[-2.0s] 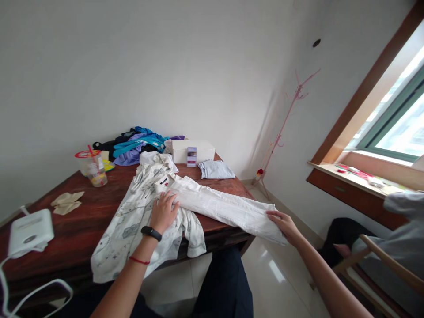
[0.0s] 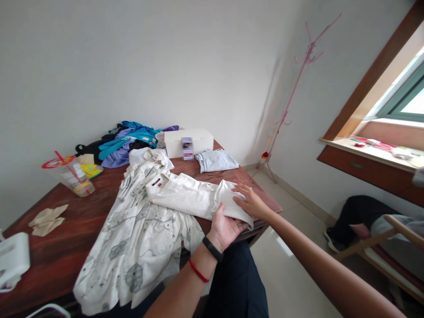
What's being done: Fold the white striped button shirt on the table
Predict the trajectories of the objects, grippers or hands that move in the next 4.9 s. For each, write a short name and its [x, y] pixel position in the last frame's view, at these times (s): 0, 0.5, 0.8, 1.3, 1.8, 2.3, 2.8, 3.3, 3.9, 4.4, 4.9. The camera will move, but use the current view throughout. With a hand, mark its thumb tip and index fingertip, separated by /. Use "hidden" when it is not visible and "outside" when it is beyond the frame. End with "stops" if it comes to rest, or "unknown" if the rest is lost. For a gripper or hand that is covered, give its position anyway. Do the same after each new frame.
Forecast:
white striped button shirt: [201, 198] [200, 198] [200, 199] [202, 198] [203, 199] [210, 202] [211, 209] [209, 213] [212, 213] [210, 213] [211, 209]
left hand: [224, 201]/[236, 199] [219, 207]/[226, 204] [213, 217]/[224, 214] [240, 224]/[239, 203] [233, 234]/[221, 201] [232, 233]/[221, 204] [233, 228]/[232, 217] [200, 218]/[210, 210] [187, 207]/[187, 196] [219, 215]/[219, 193] [207, 212]/[207, 194]
right hand: [234, 197]/[230, 191] [223, 197]/[219, 187] [215, 209]/[210, 191] [235, 186]/[229, 185] [252, 203]/[254, 199] [246, 198]/[242, 196] [210, 183]/[217, 192] [202, 183]/[200, 179] [207, 183]/[204, 181] unknown

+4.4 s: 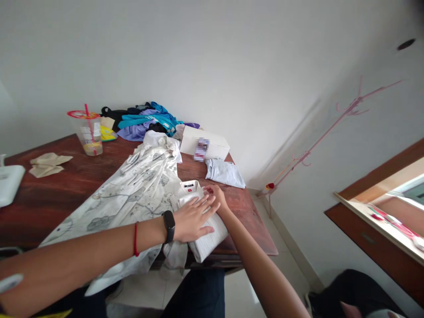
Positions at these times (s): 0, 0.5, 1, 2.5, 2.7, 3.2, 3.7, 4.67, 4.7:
white striped button shirt: [204, 224] [204, 218] [207, 203] [205, 193] stops
left hand: [214, 230]/[221, 207] [201, 221]/[207, 203] [191, 185]/[193, 174] [190, 184]/[194, 186] [191, 184]/[194, 186] [191, 184]/[194, 187] [190, 180]/[193, 183] [199, 232]/[215, 210] [200, 233]/[215, 210]

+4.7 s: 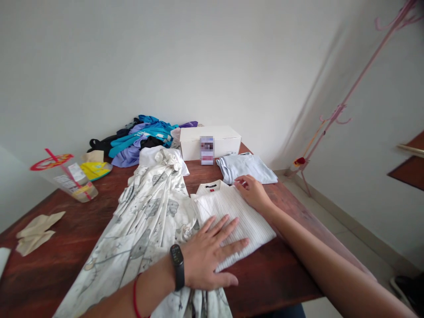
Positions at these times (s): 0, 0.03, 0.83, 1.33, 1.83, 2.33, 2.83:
white striped button shirt: [232, 221] [232, 221] [227, 227] stops
left hand: [239, 288]/[253, 242] [241, 291]/[253, 242] [230, 235]/[223, 209] [231, 241]/[217, 209] [232, 243]/[216, 208] [231, 243]/[217, 208] [230, 245]/[217, 208]
right hand: [236, 183]/[235, 184] [236, 183]/[234, 184] [221, 200]/[219, 201] [217, 213]/[212, 195] stops

